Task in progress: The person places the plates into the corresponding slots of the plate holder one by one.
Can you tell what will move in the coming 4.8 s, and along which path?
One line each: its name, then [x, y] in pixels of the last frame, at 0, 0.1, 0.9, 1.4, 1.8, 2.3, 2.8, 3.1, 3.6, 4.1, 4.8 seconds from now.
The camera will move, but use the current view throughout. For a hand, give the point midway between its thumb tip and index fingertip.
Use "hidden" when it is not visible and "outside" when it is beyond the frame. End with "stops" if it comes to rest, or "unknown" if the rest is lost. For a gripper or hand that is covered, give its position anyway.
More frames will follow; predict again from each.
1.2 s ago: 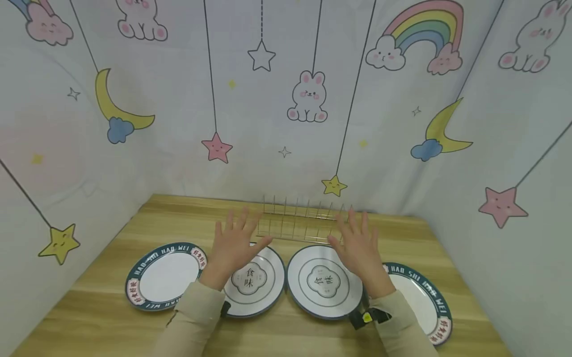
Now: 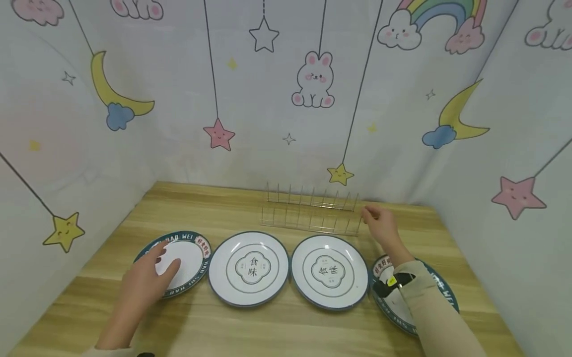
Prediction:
small white plate with teal lettered rim: [174, 264] [174, 264] [171, 265] [173, 265] [172, 265] [171, 262] [166, 255] [165, 242] [176, 223] [201, 202] [230, 188]
left hand: [171, 250] [163, 254] [137, 268] [142, 269] [142, 270] [139, 267] [130, 250] [132, 238] [144, 214] [171, 192] [204, 179]

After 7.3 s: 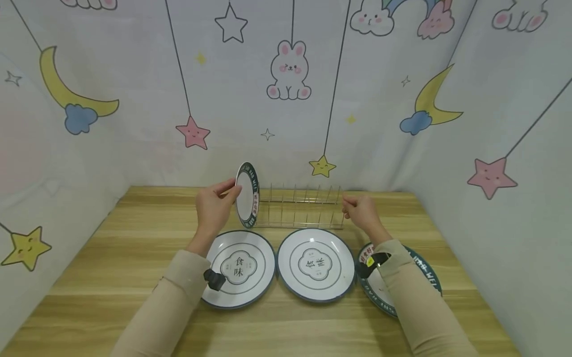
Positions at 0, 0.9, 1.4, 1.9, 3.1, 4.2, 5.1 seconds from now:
white blue-rimmed plate with Chinese characters: [236, 269] [236, 269] [236, 269] [236, 269] [235, 268] [234, 270] [218, 259]
left hand: [235, 183] [223, 203] [207, 220] [192, 234] [198, 256] [200, 258] [184, 241]

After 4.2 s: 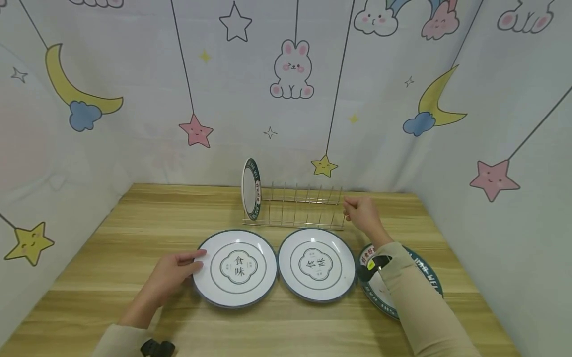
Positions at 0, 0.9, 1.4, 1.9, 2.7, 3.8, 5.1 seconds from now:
white blue-rimmed plate with Chinese characters: [234, 269] [219, 257] [214, 244] [211, 235] [223, 217] [231, 193] [250, 189]
left hand: [201, 256] [186, 238] [178, 230] [175, 223] [184, 201] [201, 168] [231, 171]

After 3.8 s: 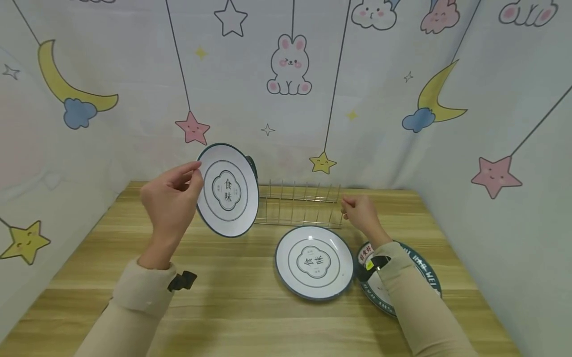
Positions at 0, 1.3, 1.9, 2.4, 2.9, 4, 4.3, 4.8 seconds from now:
white blue-rimmed plate with Chinese characters: [226, 190] [246, 187] [252, 188] [255, 192] [256, 190] [260, 184] stops
left hand: [195, 166] [227, 168] [237, 172] [243, 181] [245, 181] [249, 205] [253, 213] [262, 221]

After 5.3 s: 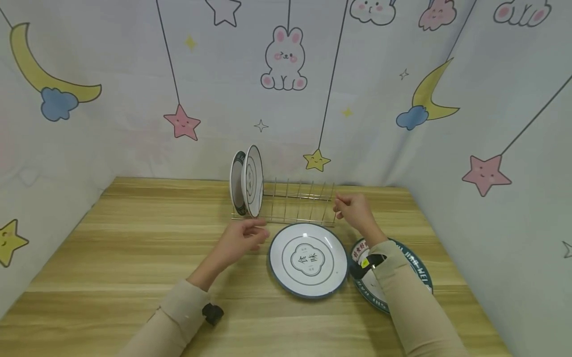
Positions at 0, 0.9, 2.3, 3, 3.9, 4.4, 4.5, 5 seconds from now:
white blue-rimmed plate with Chinese characters: [308, 261] [308, 261] [310, 260] [310, 260] [299, 253] [295, 250] [294, 250] [292, 246]
left hand: [263, 227] [271, 239] [278, 248] [281, 249] [269, 236] [266, 232] [267, 231] [265, 227]

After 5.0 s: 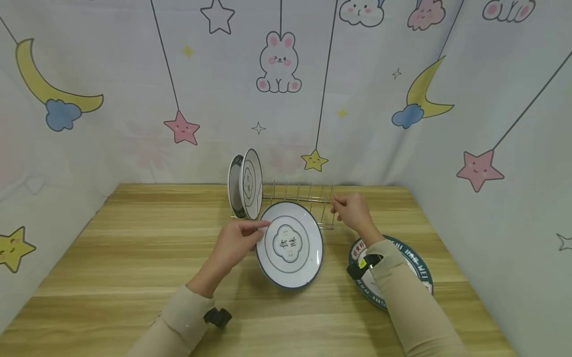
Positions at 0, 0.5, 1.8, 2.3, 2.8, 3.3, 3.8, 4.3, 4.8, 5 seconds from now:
white blue-rimmed plate with Chinese characters: [290, 245] [286, 233] [265, 195] [259, 188] [252, 179] [249, 178] [252, 183] [255, 181] [260, 184] [260, 185]
left hand: [262, 227] [256, 217] [228, 181] [223, 169] [217, 161] [219, 157] [227, 162] [234, 163] [242, 169] [244, 171]

